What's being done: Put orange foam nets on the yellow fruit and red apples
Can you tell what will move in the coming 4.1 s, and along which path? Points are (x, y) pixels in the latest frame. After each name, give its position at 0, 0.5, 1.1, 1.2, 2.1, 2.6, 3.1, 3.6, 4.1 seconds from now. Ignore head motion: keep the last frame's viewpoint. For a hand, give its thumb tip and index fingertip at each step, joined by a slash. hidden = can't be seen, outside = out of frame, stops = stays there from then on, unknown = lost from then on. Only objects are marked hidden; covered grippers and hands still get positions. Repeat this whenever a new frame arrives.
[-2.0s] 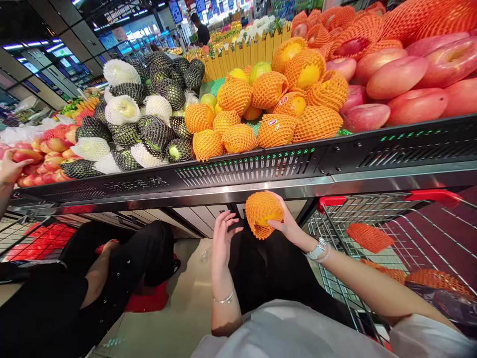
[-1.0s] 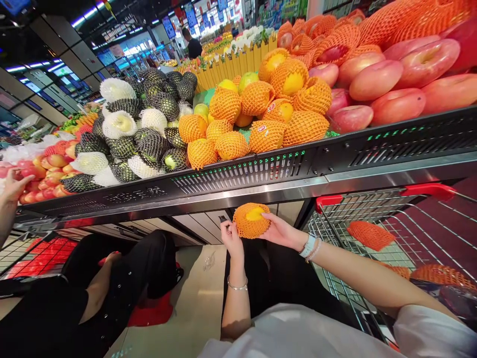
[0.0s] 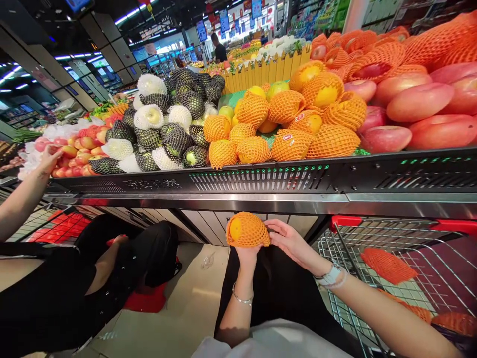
yellow fruit in orange foam net: (258, 232) (249, 232) (275, 219) (302, 187) (271, 120) stops
orange foam net: hidden hidden hidden hidden hidden hidden (391, 285) (274, 244) (260, 237)
right hand: (268, 233)/(264, 224) (265, 234)/(260, 231) (268, 234)/(289, 203) (280, 200)/(322, 168) unknown

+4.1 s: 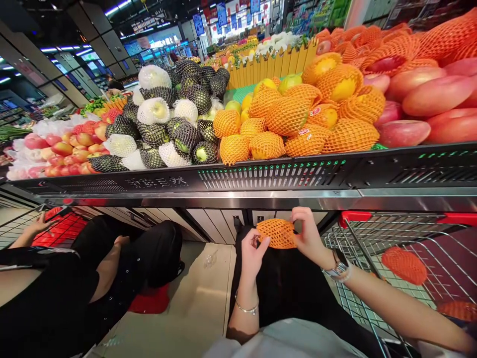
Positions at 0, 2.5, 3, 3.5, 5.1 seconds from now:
orange foam net: (277, 234) (206, 220) (214, 221) (246, 226) (279, 239)
large yellow fruit: hidden (241, 105) (234, 77) hidden (285, 230)
left hand: (267, 236)/(266, 235) (191, 211)/(201, 210) (202, 214)/(212, 211) (253, 239)/(251, 223) unknown
right hand: (287, 224)/(290, 222) (236, 95)/(240, 109) (227, 89)/(242, 50) unknown

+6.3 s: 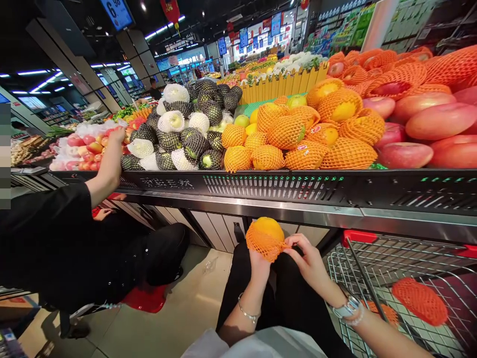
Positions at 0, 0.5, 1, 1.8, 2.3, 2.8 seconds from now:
orange foam net: (264, 245) (262, 240) (276, 239) (304, 240) (296, 245) (289, 249)
large yellow fruit: (266, 237) (263, 234) (276, 238) (304, 239) (297, 245) (290, 250)
left hand: (266, 235)/(262, 226) (271, 238)/(254, 222) (278, 247)/(278, 231) (315, 279)/(308, 253) (322, 307)/(321, 266) (282, 241)/(289, 237)
right hand: (283, 247)/(285, 249) (281, 244)/(284, 249) (295, 238)/(289, 239) unknown

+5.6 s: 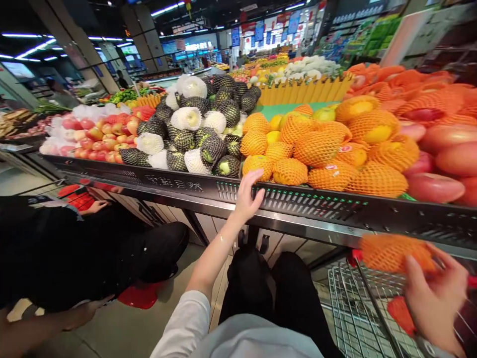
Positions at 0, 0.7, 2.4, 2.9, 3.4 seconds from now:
orange foam net: (395, 254) (270, 232) (208, 233) (224, 227) (254, 243)
small yellow fruit: (274, 137) (274, 137) (269, 129) (293, 98) (314, 251)
left hand: (266, 190)/(267, 172) (252, 227)/(252, 222) (216, 238)/(210, 227) (221, 233)/(220, 220) (239, 235)/(248, 231)
right hand: (391, 248)/(412, 236) (288, 249)/(284, 250) (273, 94)/(279, 123) (282, 121)/(302, 73) (329, 261)/(313, 237)

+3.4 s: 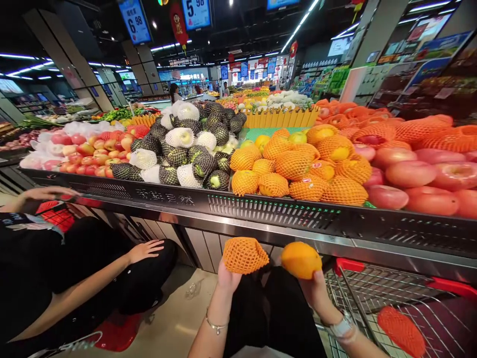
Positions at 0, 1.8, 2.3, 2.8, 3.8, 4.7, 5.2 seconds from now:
orange foam net: (244, 255) hidden (272, 283) (274, 286) (257, 272) (271, 276) (274, 275)
small yellow fruit: (301, 260) (297, 270) (291, 277) (297, 282) (265, 265) (273, 268) (275, 269)
right hand: (314, 268)/(300, 246) (302, 290)/(299, 251) (297, 289)/(284, 257) (308, 295)/(284, 260) (274, 280)/(279, 280) (294, 271)/(293, 273) (298, 263)/(302, 264)

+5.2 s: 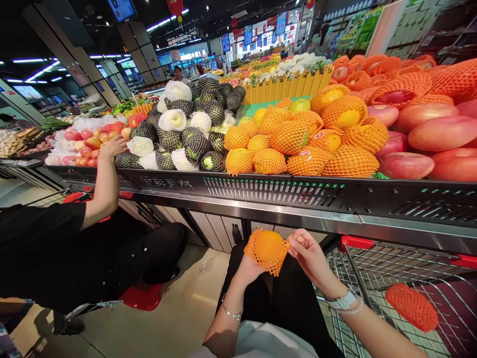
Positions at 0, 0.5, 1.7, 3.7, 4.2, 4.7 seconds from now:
orange foam net: (267, 252) (255, 235) (262, 225) (249, 110) stops
small yellow fruit: (269, 247) (256, 233) (259, 222) (249, 110) stops
red-orange foam net: (411, 306) (411, 306) (411, 306) (402, 262) (422, 274) (445, 289)
left hand: (277, 266)/(262, 230) (272, 247)/(246, 219) (264, 225)/(246, 208) (245, 226)/(250, 226) unknown
right hand: (290, 240)/(295, 241) (284, 240)/(276, 226) (287, 239)/(285, 218) (413, 258)/(410, 250) unknown

